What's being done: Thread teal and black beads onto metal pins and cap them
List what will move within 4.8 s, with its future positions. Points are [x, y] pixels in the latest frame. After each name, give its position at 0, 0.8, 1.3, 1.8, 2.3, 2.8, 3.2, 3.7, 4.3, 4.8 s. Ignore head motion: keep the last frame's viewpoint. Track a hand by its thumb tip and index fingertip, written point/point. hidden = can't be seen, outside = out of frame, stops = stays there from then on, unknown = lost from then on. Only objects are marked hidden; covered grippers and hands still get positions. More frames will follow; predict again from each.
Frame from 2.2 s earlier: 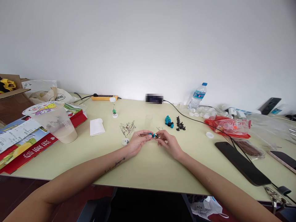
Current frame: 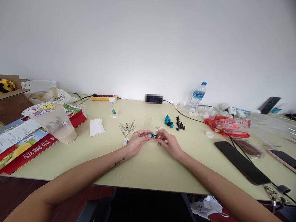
right hand: [158, 139]/[156, 135] [158, 139]/[156, 136] [157, 139]/[156, 136] [158, 138]/[156, 134] [161, 136]/[155, 135] stops

